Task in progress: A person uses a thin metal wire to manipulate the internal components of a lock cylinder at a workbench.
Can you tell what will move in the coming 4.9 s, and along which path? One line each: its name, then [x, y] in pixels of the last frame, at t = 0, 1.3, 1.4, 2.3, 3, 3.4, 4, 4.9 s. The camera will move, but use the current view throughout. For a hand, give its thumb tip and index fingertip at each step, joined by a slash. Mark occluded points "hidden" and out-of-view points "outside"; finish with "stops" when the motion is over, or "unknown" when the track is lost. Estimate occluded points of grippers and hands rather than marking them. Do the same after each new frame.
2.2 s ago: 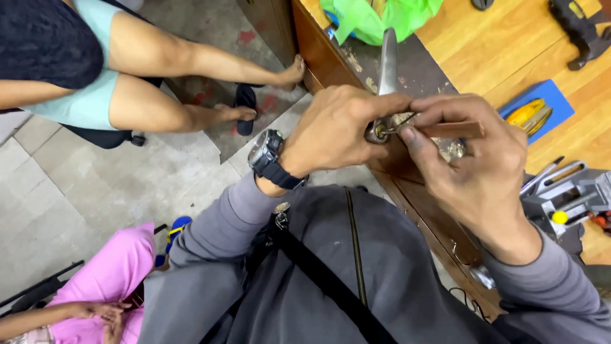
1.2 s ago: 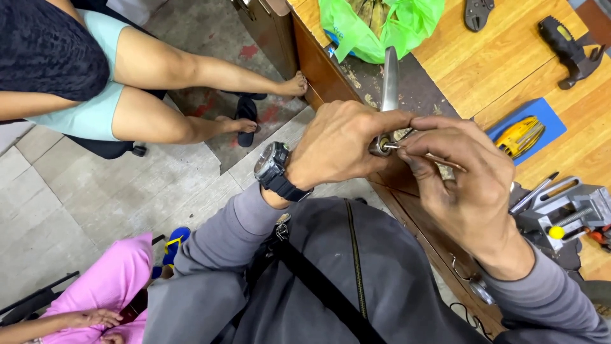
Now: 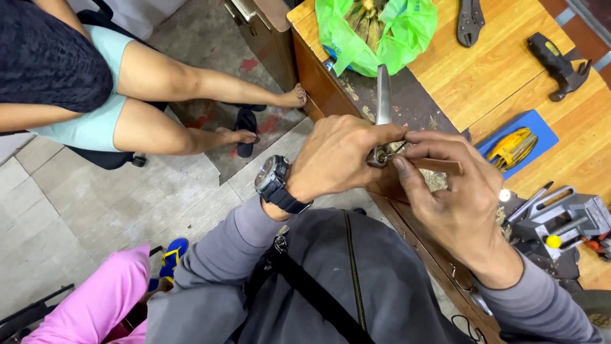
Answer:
silver lever handle with lock cylinder: [380, 152] [374, 156] [374, 156] [378, 154] [347, 153] [367, 166] stops
lock pick with brown handle: [428, 163] [422, 164] [422, 161] [422, 166] [432, 172] [439, 175] [420, 169] [414, 172]
thin metal tension wire: [398, 149] [392, 151] [393, 151] [396, 150] [365, 151] [388, 162] [385, 160] [383, 163]
left hand: [380, 162]/[403, 130] [370, 167]/[397, 134] [373, 169]/[397, 135] [388, 168]/[401, 138] [357, 165]/[382, 142] [379, 182]/[398, 145] [377, 178]/[392, 148] [375, 178]/[397, 151]
right hand: [398, 160]/[414, 146] [394, 161]/[406, 152] [394, 158]/[405, 150] [399, 161]/[402, 158] unknown

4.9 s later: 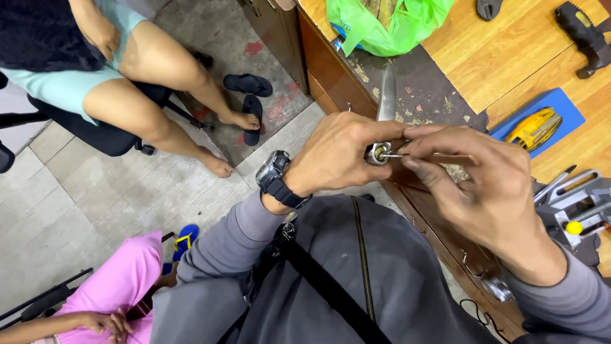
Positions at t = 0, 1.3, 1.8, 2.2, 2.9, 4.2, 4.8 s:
lock pick with brown handle: [432, 157] [432, 155] [425, 163] [433, 156] [426, 160] [424, 151] [444, 142]
thin metal tension wire: [397, 147] [398, 144] [397, 145] [398, 145] [395, 144] [396, 137] [402, 131]
left hand: [388, 164]/[412, 135] [387, 161]/[409, 129] [391, 160]/[408, 130] [385, 161]/[405, 129] [393, 158]/[406, 131] [397, 154]/[406, 122] [393, 148]/[409, 120]
right hand: [411, 162]/[416, 150] [400, 153]/[417, 138] [404, 152]/[407, 156] [401, 158]/[413, 149] [403, 152]/[408, 153] [413, 145]/[409, 149] [414, 141]/[425, 131]

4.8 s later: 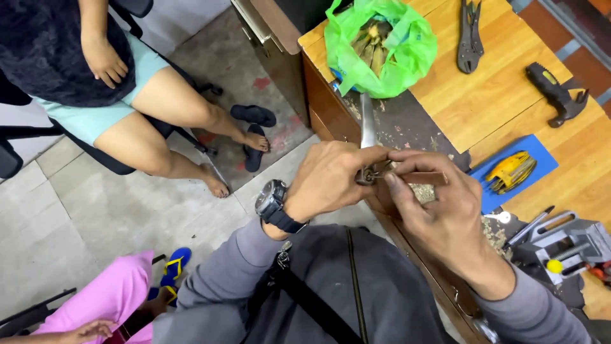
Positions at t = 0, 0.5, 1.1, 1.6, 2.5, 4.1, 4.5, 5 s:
silver lever handle with lock cylinder: [367, 172] [347, 188] [346, 245] [339, 256] [316, 233] [361, 229] [366, 223] [369, 224]
lock pick with brown handle: [415, 178] [471, 181] hidden hidden hidden hidden hidden hidden
thin metal tension wire: [383, 166] [363, 181] hidden hidden hidden hidden hidden hidden
left hand: [376, 181]/[389, 157] [354, 197]/[376, 175] [359, 248]/[363, 245] [353, 263]/[349, 258] [326, 246]/[348, 216] [381, 236]/[379, 210] [385, 231]/[384, 207] [388, 232]/[387, 211]
right hand: [390, 175]/[399, 167] [444, 180]/[453, 188] [352, 237]/[340, 233] [352, 245]/[339, 248] [346, 236]/[317, 227] unknown

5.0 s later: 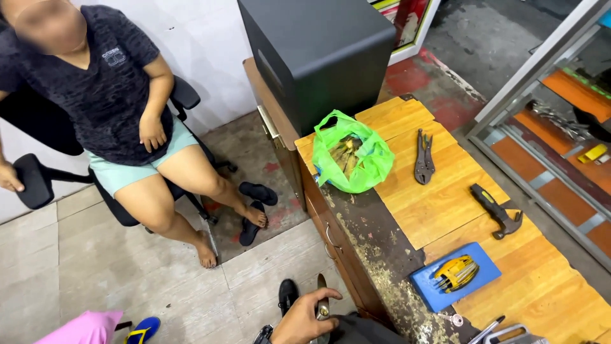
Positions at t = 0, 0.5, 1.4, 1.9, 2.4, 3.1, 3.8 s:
silver lever handle with lock cylinder: [323, 308] [315, 307] [308, 256] [304, 253] [307, 249] [307, 244] [310, 241]
lock pick with brown handle: hidden hidden [333, 269] [327, 260] [332, 256] [335, 251] [333, 248]
left hand: [338, 319]/[342, 298] [332, 311]/[335, 285] [319, 270]/[327, 228] [319, 267]/[324, 222] [322, 262]/[327, 217] [323, 255]/[326, 215] [323, 254]/[328, 214]
right hand: [543, 136]/[527, 132] [571, 43]/[537, 49] [327, 268]/[322, 256] [323, 249]/[313, 249] [329, 243]/[316, 244] [335, 237]/[317, 238] [327, 237]/[316, 236]

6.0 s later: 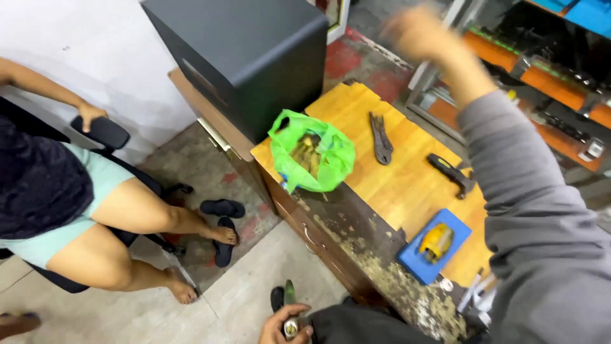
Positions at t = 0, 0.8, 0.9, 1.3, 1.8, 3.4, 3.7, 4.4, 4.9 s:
silver lever handle with lock cylinder: [290, 325] [287, 310] [290, 314] [316, 317] [308, 301] [331, 212] [334, 212] [317, 265] [308, 315]
lock pick with brown handle: hidden hidden hidden hidden hidden [381, 202] [379, 201] [408, 134] [314, 296]
left hand: [312, 324]/[311, 309] [300, 319]/[312, 305] [304, 319]/[315, 304] [332, 317]/[338, 302] [320, 302]/[324, 282] [340, 221]/[345, 193] [341, 221]/[350, 194] [327, 277]/[334, 254] [319, 317]/[320, 293]
right hand: [411, 49]/[404, 50] [326, 228]/[312, 222] [337, 218]/[323, 211] [379, 183]/[360, 175] [549, 48]/[528, 39] [361, 209]/[367, 201] [359, 209]/[364, 201] [420, 111]/[401, 120] [320, 304]/[322, 297]

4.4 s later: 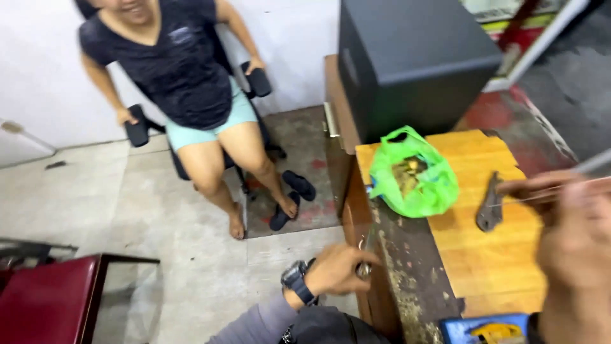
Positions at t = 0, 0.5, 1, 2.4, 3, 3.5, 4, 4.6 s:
silver lever handle with lock cylinder: [364, 266] [329, 303] [323, 303] [336, 295] [338, 288] [333, 290] [336, 290] [353, 227]
lock pick with brown handle: [537, 196] [356, 276] [366, 280] hidden [379, 189] [393, 230] [419, 306] [422, 231]
left hand: [366, 281]/[384, 267] [338, 311]/[349, 293] [334, 322]/[345, 289] [343, 304]/[358, 291] [343, 299]/[358, 286] [339, 299]/[354, 284] [342, 300]/[356, 288] [360, 236]/[374, 215]
right hand: [568, 179]/[536, 180] [359, 283]/[360, 283] [365, 292]/[360, 289] unknown

